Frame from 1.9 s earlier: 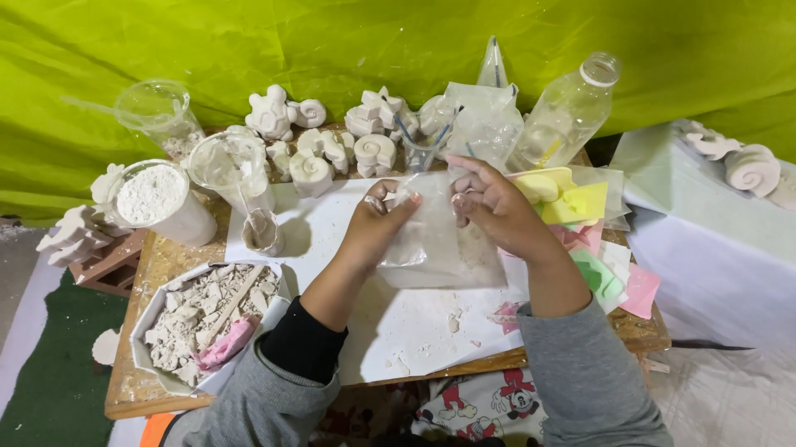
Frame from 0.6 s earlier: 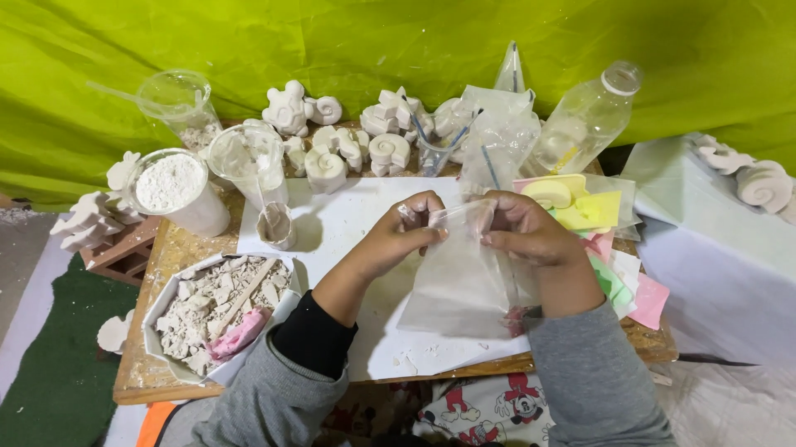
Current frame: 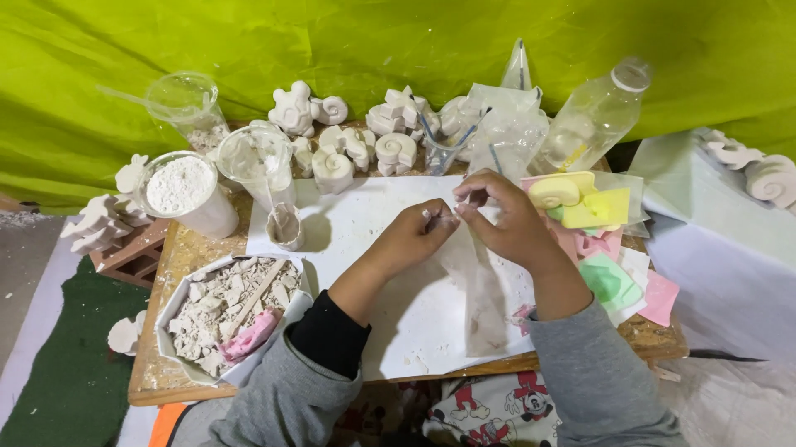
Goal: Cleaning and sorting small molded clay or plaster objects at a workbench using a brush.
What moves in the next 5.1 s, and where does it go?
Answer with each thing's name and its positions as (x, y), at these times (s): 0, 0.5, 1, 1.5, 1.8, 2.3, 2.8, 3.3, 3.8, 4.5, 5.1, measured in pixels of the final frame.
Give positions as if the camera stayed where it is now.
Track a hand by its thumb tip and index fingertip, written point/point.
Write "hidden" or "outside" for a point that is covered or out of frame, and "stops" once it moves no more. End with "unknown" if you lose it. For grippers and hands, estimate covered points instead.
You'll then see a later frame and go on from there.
clear plastic bag: (479, 286) (457, 296) (447, 295) (447, 293) (448, 289) (451, 255) (446, 254) (428, 254) (420, 268) (447, 244) (445, 227)
small white plaster figurine: (359, 148) (359, 148) (357, 146) (354, 143) (352, 142) (428, 163) (497, 149) (471, 183) (429, 234) (444, 192) (435, 185)
left hand: (449, 223)/(450, 230) (437, 230)/(442, 212) (427, 229)/(438, 212) (431, 218)/(432, 201) (429, 210)/(432, 197) (432, 191)/(439, 183) (441, 195)/(448, 204) (431, 191)/(431, 189) (433, 197)/(435, 192) (450, 195)/(453, 197) (426, 176)/(434, 176)
right hand: (457, 208)/(455, 194) (381, 174)/(347, 143) (361, 162)/(344, 122) (365, 172)/(351, 126) (360, 167)/(348, 119) (436, 154)/(426, 145) (513, 158)/(506, 135) (469, 180)/(473, 164) (442, 212)/(435, 199) (459, 192)/(452, 147) (462, 200)/(471, 168)

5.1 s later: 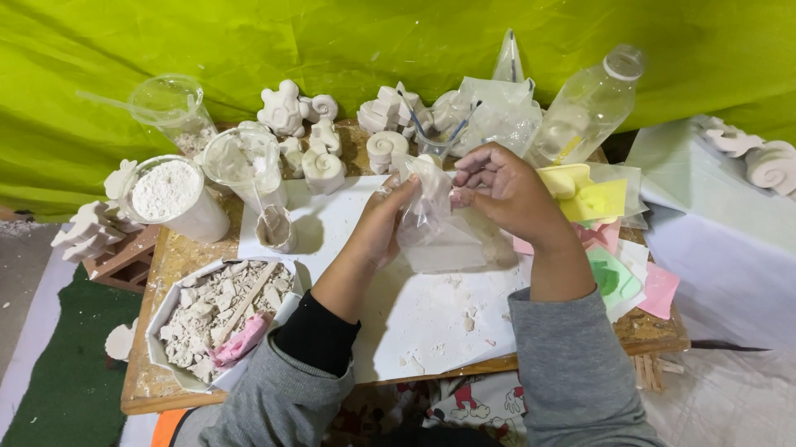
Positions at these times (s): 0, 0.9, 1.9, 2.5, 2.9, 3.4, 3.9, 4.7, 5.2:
clear plastic bag: (438, 226) (426, 219) (406, 203) (408, 210) (409, 211) (406, 214) (393, 204) stops
thin blue paintbrush: (460, 125) (460, 125) (460, 125) (519, 130) (446, 175) (413, 183) (385, 184) (389, 185) (392, 185)
left hand: (416, 175)/(426, 175) (409, 170)/(411, 159) (391, 167)/(392, 162) (389, 172)/(396, 174) (397, 177)/(404, 177) (404, 180)/(411, 177) (363, 159)/(373, 156) (373, 163)/(379, 161) (374, 161)/(379, 162)
right hand: (453, 198)/(461, 165) (433, 183)/(435, 165) (460, 151)/(474, 130) (547, 141)/(556, 121) (454, 179)/(476, 173) (417, 193)/(422, 180) (460, 163)/(447, 132) (454, 165)/(447, 152) (457, 159)/(445, 145)

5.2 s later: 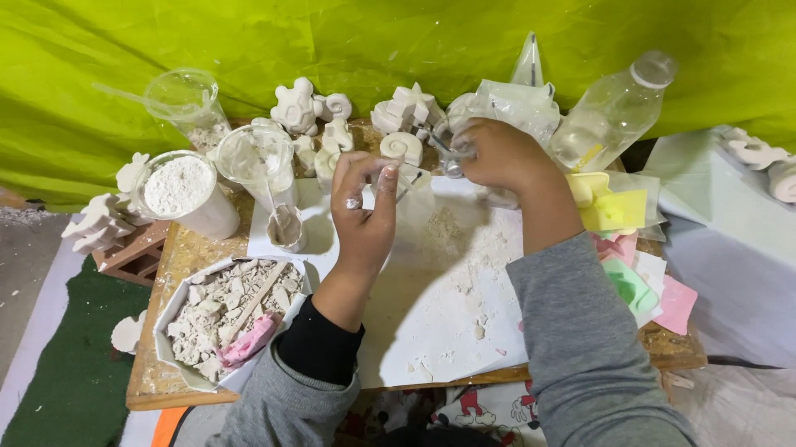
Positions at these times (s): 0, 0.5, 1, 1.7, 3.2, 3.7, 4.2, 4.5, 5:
clear plastic bag: (412, 209) (412, 209) (415, 210) (408, 212) (432, 208) (432, 212) (433, 210) (432, 213) (427, 215)
thin blue paintbrush: (408, 189) (408, 189) (410, 194) hidden (427, 211) (427, 214) (432, 208) (431, 210) (424, 219)
small white stick-like piece: hidden (472, 125) (438, 131) (400, 166) hidden hidden hidden hidden hidden
left hand: (391, 164)/(396, 165) (391, 164)/(398, 163) (399, 176)/(406, 173) (388, 167)/(395, 167) (405, 168)/(403, 174) (412, 172)/(406, 175) (417, 186)/(422, 192) (392, 174)/(396, 187) (395, 171)/(363, 145)
right hand: (473, 163)/(461, 148) (488, 129)/(473, 118) (453, 125)/(454, 112) (400, 162)/(388, 166) (450, 199)/(469, 197) (446, 206)/(473, 204) (465, 176)/(482, 176) (467, 174)/(470, 172) (453, 203)/(434, 190)

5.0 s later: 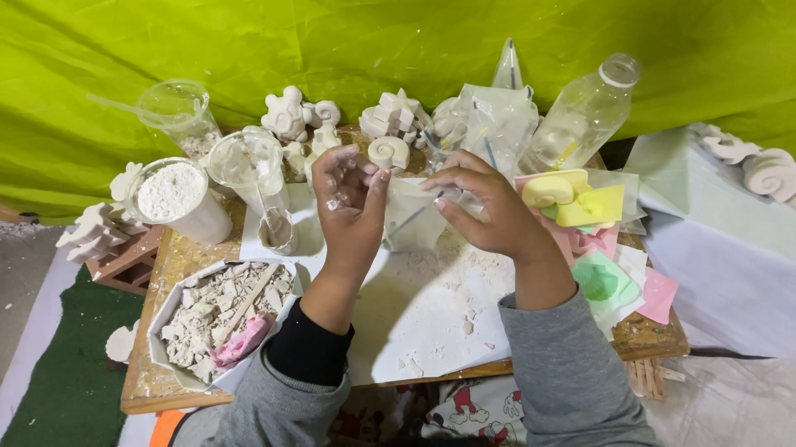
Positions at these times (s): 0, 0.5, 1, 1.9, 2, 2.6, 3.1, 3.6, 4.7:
clear plastic bag: (414, 214) (417, 217) (416, 214) (416, 200) (422, 195) (704, 148) (618, 133) (604, 123) hidden
thin blue paintbrush: (412, 217) (410, 216) (410, 216) hidden hidden (663, 163) hidden hidden hidden
clear plastic bag: hidden hidden hidden hidden hidden hidden (636, 200) (636, 200) (662, 169)
left hand: (382, 172)/(351, 149) (397, 170)/(392, 209) (396, 172)/(401, 179) (413, 185)/(405, 188) (418, 187)/(406, 187) (413, 177)/(422, 187) (434, 188)/(442, 197) (440, 196)/(443, 201) (452, 210)/(453, 211)
right hand: (438, 201)/(420, 189) (431, 199)/(428, 196) (422, 206)/(425, 179) (428, 186)/(420, 184) (427, 185)/(420, 183) (753, 108)/(745, 116) (616, 96)/(609, 99) (627, 120)/(631, 111) (708, 149)/(709, 147)

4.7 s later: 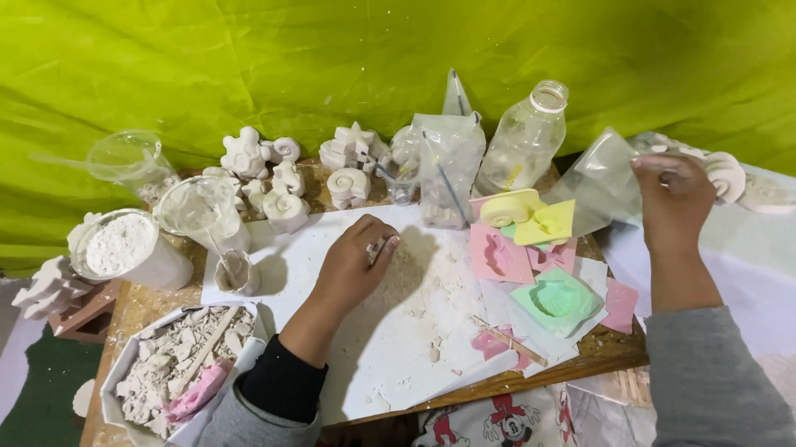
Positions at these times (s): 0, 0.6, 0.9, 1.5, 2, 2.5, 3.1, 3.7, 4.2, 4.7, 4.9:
clear plastic bag: (597, 184) (401, 210) (368, 233) (376, 231) (384, 263) (372, 257) (388, 303) (382, 302) (383, 317) (374, 321) (372, 319)
white plaster spiral shell: (348, 183) (348, 183) (348, 183) (348, 183) (348, 183) (348, 183) (348, 183) (348, 183) (348, 183) (340, 181) (328, 185)
left hand: (395, 240)/(398, 240) (380, 246)/(375, 202) (370, 215)/(377, 213) (358, 215)/(358, 210) (386, 258)/(377, 242) (350, 210)/(355, 211) (385, 232)/(388, 224) (366, 223)/(371, 238) (364, 249)/(365, 247) (362, 253)/(360, 239) (364, 248)/(363, 235)
right hand: (638, 161)/(638, 160) (424, 209)/(439, 213) (383, 222)/(394, 195) (418, 188)/(412, 187) (380, 213)/(390, 212) (390, 206)/(391, 203) (397, 206)/(406, 224) (381, 215)/(372, 225) (346, 205)/(346, 180) (350, 196)/(342, 182) (337, 201)/(330, 184)

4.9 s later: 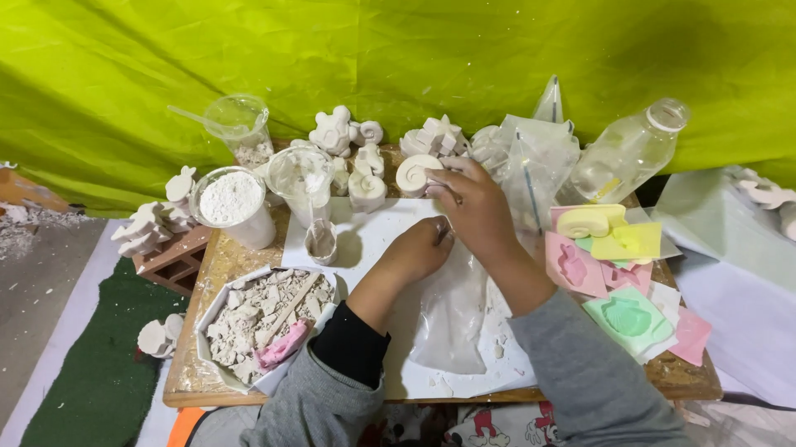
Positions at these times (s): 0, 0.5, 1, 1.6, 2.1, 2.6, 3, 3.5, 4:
clear plastic bag: (450, 308) (459, 311) (467, 314) (458, 301) (470, 296) (464, 311) (460, 314) (465, 280) (462, 251)
white plaster spiral shell: (419, 173) (493, 196) (502, 192) (487, 210) (485, 205) (476, 234) (473, 246) (462, 261) (455, 226)
left hand: (450, 239)/(444, 226) (471, 241)/(473, 243) (482, 243)/(491, 242) (461, 213)/(460, 210) (461, 207)/(462, 208) (456, 207)/(454, 208) (459, 210)/(458, 212) (436, 201)/(441, 201) (445, 196)/(413, 175)
right hand: (432, 189)/(429, 172) (518, 204)/(512, 190) (523, 195)/(536, 163) (501, 206)/(505, 188) (506, 201)/(507, 194) (488, 221)/(487, 208) (482, 225)/(484, 213) (465, 255)/(463, 219) (459, 241)/(460, 206)

